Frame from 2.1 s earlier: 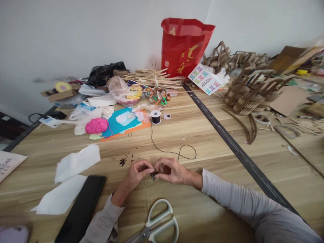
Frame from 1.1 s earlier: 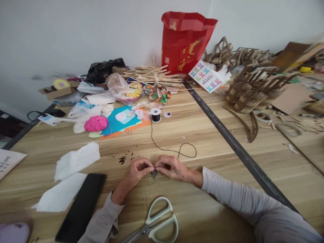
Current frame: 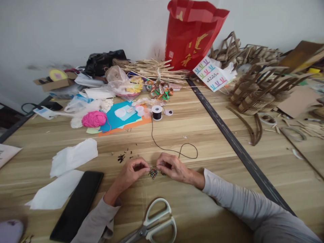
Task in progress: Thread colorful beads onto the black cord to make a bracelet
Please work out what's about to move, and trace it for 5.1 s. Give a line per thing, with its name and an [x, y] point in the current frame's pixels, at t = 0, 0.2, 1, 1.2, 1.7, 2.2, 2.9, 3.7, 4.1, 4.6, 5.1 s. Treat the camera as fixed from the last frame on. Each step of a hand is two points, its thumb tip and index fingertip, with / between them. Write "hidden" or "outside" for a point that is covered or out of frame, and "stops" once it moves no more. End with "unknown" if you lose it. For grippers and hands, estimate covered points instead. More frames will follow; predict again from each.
left hand: [150, 169]/[148, 171] [149, 171]/[149, 173] [150, 175]/[152, 178] [150, 175]/[152, 178] [151, 171]/[150, 172] [150, 167]/[152, 166] [151, 168]/[152, 166] [153, 170]/[150, 169] stops

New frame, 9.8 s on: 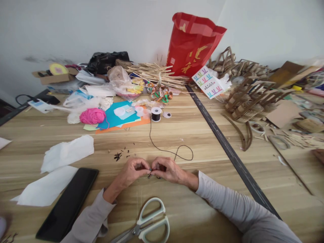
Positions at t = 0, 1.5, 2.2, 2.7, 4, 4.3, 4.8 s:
black cord with colorful beads: [154, 173] [153, 171] [153, 171] [154, 172] [154, 171] [160, 172] [164, 171]
left hand: [151, 172]/[149, 171] [150, 169]/[149, 168] [151, 168]/[150, 172] [151, 169]/[149, 172] [150, 168]/[148, 172] [147, 170]/[146, 172] [143, 173]/[145, 176]
right hand: [151, 174]/[153, 171] [153, 170]/[153, 171] [153, 170]/[153, 170] [152, 170]/[153, 170] [153, 169]/[154, 171] [155, 166]/[157, 167] [161, 167]/[163, 167]

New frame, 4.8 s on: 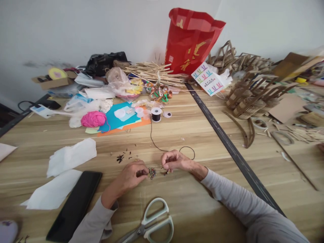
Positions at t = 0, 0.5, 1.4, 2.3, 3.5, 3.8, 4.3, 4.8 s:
black cord with colorful beads: [166, 172] [164, 173] [161, 175] stops
left hand: [146, 175]/[148, 177] [148, 173]/[148, 177] [151, 169]/[151, 169] stops
right hand: [163, 169]/[164, 168] [160, 167]/[161, 167] [155, 169]/[157, 170] stops

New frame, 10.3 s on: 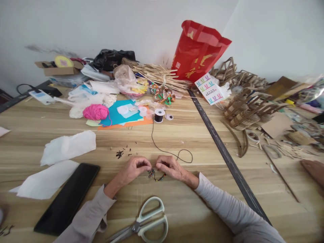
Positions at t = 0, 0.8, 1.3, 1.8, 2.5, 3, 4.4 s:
black cord with colorful beads: [157, 179] [158, 177] [160, 176] [154, 168] [158, 173] [159, 174] [161, 174]
right hand: [156, 166]/[159, 171] [161, 160]/[158, 170] [158, 163]/[160, 170] [152, 169]/[153, 168] [154, 168]/[153, 169] [155, 166]/[155, 168] [156, 165]/[155, 167]

